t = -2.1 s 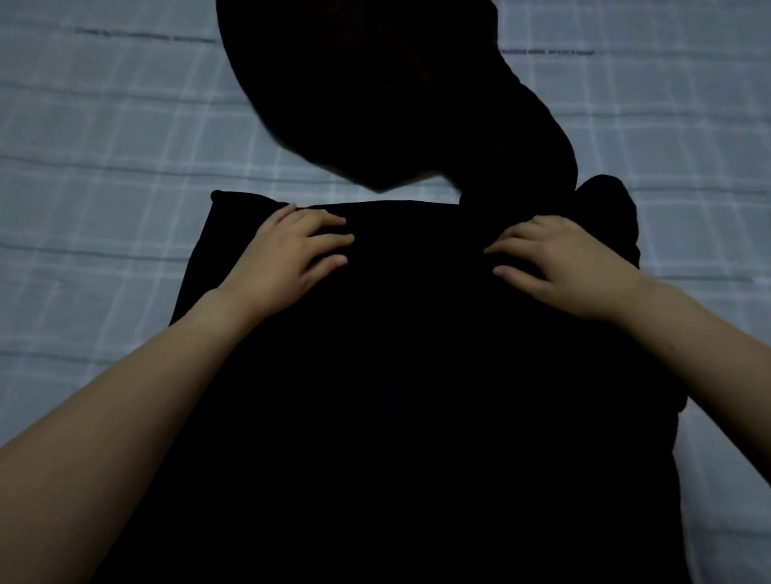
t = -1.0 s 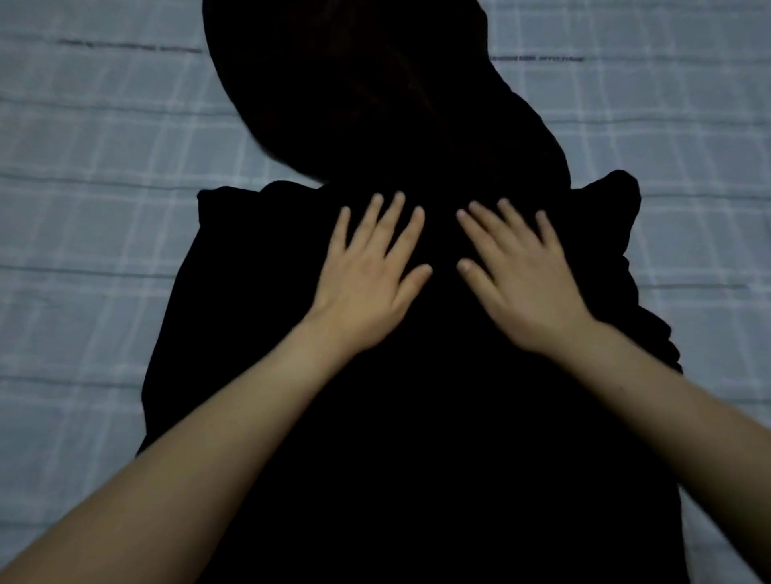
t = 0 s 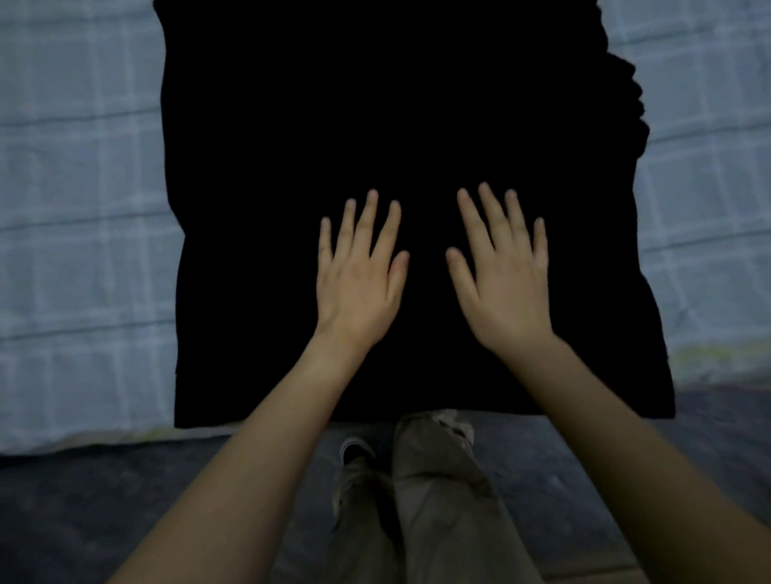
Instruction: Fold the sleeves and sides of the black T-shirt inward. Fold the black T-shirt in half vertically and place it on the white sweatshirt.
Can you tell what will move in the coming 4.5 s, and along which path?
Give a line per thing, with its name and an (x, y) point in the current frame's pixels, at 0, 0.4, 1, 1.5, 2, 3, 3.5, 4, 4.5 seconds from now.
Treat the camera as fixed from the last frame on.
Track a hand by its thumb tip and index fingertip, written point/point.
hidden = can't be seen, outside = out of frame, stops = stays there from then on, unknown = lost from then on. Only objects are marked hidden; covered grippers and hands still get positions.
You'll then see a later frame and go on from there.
black T-shirt with white lettering: (412, 193) (412, 193) (422, 196) (411, 185) (417, 115) (408, 137) (409, 133) (407, 137) (370, 116)
left hand: (401, 251)/(387, 203) (381, 375)/(387, 344) (350, 425)/(302, 377) (304, 350)/(252, 311) outside (357, 38)/(345, 4) (354, 30)/outside (289, 59)/(295, 22) (470, 59)/(474, 29)
right hand: (457, 248)/(471, 196) (462, 391)/(465, 352) (523, 405)/(589, 372) (591, 313)/(667, 269) outside (451, 6)/outside (454, 6)/outside (496, 25)/outside (593, 126)/(641, 132)

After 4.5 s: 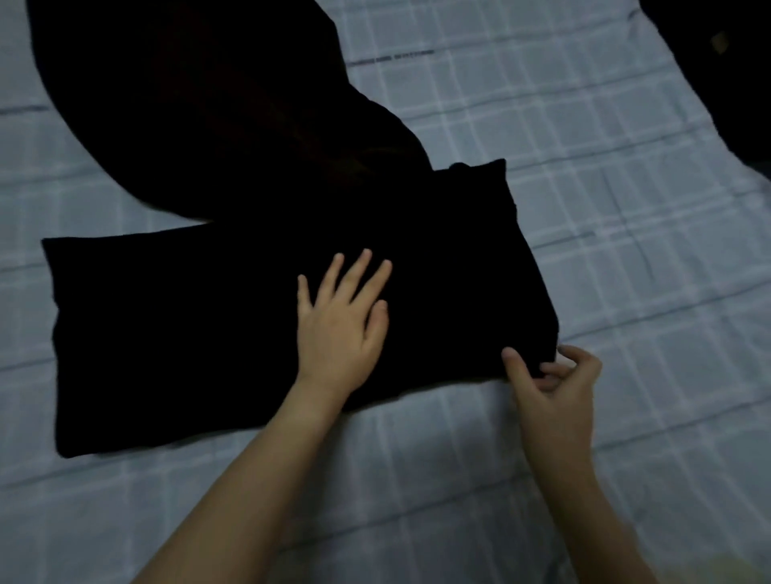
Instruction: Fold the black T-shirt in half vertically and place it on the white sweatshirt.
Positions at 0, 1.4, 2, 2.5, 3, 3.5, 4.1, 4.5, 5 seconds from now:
black T-shirt with white lettering: (307, 307) (133, 356) (124, 355) (128, 354) (118, 357) (110, 358) (167, 337) (125, 346) outside
left hand: (381, 302)/(385, 265) (58, 348)/(63, 297) outside (49, 374)/(46, 345) (64, 389)/(38, 369) outside (140, 330)/(131, 283) (62, 358)/(26, 314) outside
right hand: (503, 354)/(550, 351) (115, 319)/(77, 223) (101, 457)/(43, 390) (84, 449)/(55, 398) (62, 486)/(30, 439) (86, 334)/(103, 264) (169, 309)/(167, 256) (174, 338)/(219, 267) (78, 534)/(184, 355)

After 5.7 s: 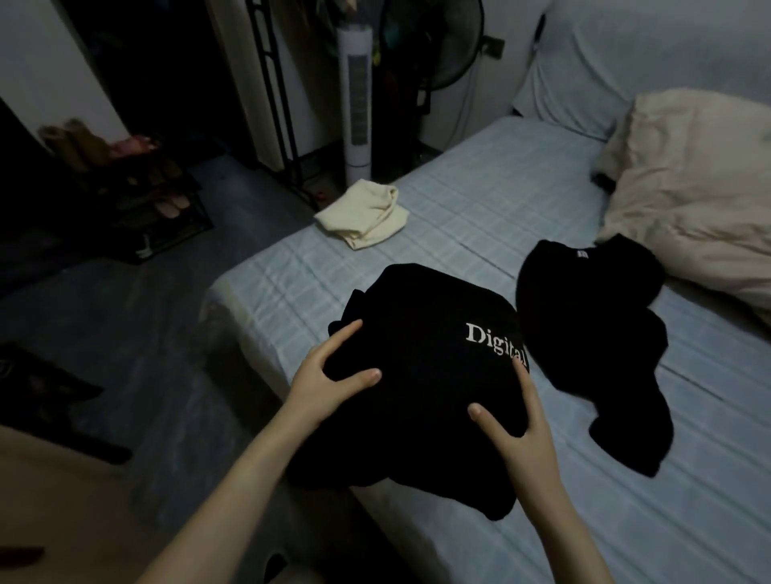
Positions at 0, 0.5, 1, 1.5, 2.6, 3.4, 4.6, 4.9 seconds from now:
black T-shirt with white lettering: (422, 385) (248, 309) (223, 241) (234, 179) (299, 260) (314, 263) stops
left hand: (379, 372)/(364, 320) (181, 287)/(175, 248) (168, 211)/(165, 186) (189, 146)/(192, 130) (273, 237)/(283, 225) (300, 247)/(312, 240) (217, 182)/(241, 182) (220, 171)/(247, 176)
right hand: (470, 404)/(518, 352) (235, 298)/(289, 257) (215, 215)/(254, 189) (221, 147)/(259, 134) (291, 245)/(319, 240) (310, 249)/(326, 243) (227, 198)/(253, 199) (218, 211)/(243, 211)

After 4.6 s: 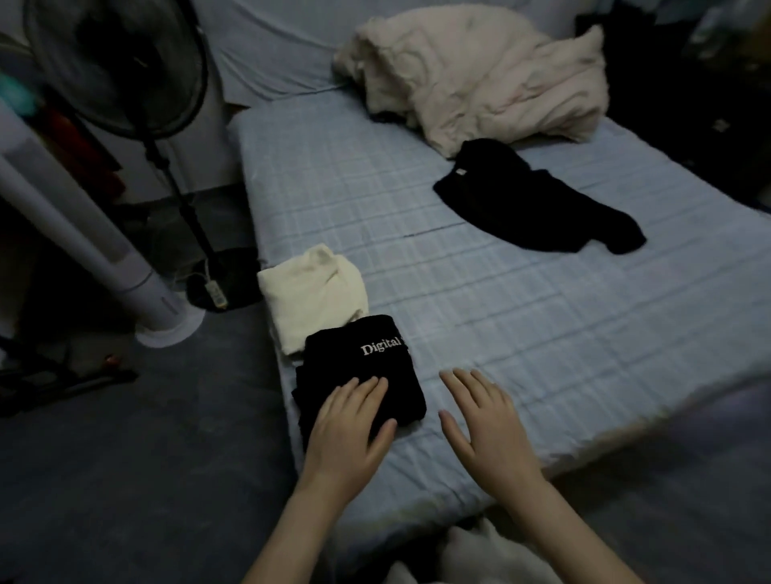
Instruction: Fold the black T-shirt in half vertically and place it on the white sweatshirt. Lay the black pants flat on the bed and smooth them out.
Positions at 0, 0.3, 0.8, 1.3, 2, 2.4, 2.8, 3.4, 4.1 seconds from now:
black pants: (524, 205) (524, 205) (524, 205) (524, 205) (524, 205) (524, 205) (524, 205) (534, 203) (595, 260)
left hand: (391, 418)/(382, 385) (451, 386)/(444, 356) (676, 422)/(653, 396) outside/(767, 338) (752, 248)/(723, 243) (669, 226)/(648, 212) (591, 228)/(570, 211) (572, 233)/(565, 219) (640, 326)/(631, 307)
right hand: (443, 410)/(445, 374) (522, 418)/(534, 380) (737, 459)/(741, 427) outside outside (706, 215)/(691, 201) (604, 233)/(596, 217) (605, 240)/(602, 232) (718, 334)/(703, 315)

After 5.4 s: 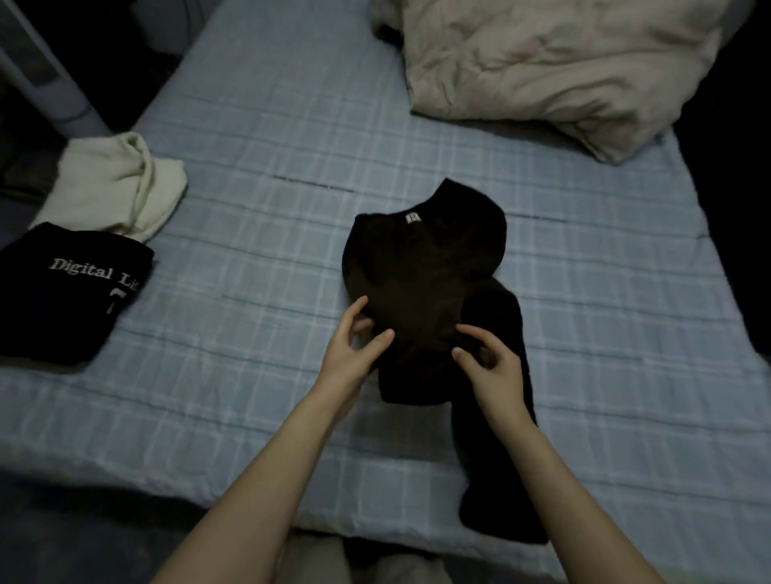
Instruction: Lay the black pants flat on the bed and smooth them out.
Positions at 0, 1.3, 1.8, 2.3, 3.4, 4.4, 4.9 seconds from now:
black pants: (434, 313) (449, 339) (453, 376) (461, 373) (427, 410) (408, 433) (397, 424)
left hand: (391, 334)/(367, 298) (381, 350)/(382, 330) (371, 395)/(371, 373) (398, 476)/(384, 441) (373, 520)/(358, 458) (301, 567)/(311, 547) outside/(316, 556)
right hand: (453, 348)/(454, 324) (453, 391)/(466, 329) (474, 412)/(487, 351) (455, 506)/(449, 430) (396, 568)/(448, 492) outside/(419, 568) outside

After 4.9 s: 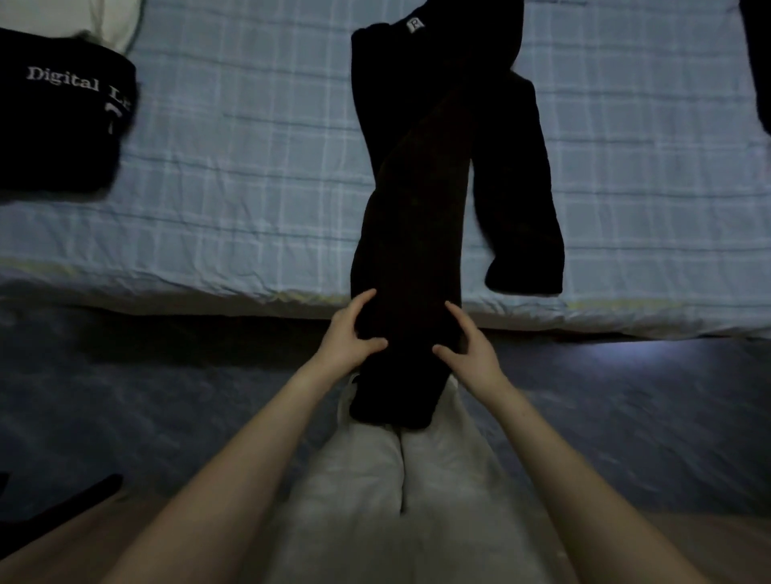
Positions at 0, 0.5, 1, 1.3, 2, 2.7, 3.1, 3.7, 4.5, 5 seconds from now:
black pants: (440, 157) (460, 124) (477, 130) (523, 111) (498, 134) (489, 135) (506, 137) (508, 148) (516, 161) (512, 174)
left hand: (386, 340)/(374, 290) (442, 276)/(437, 248) (527, 240)/(504, 211) (556, 264)/(541, 231) (521, 233)/(521, 205) (523, 222)/(520, 192) (538, 231)/(531, 202) (541, 248)/(527, 230) (539, 287)/(533, 248) (544, 282)/(531, 260)
right hand: (434, 346)/(446, 303) (504, 280)/(516, 247) (533, 246)/(542, 214) (581, 266)/(590, 228) (570, 238)/(581, 209) (561, 244)/(555, 230) (562, 228)/(574, 209) (593, 250)/(598, 237) (579, 279)/(581, 258) (569, 284)/(574, 262)

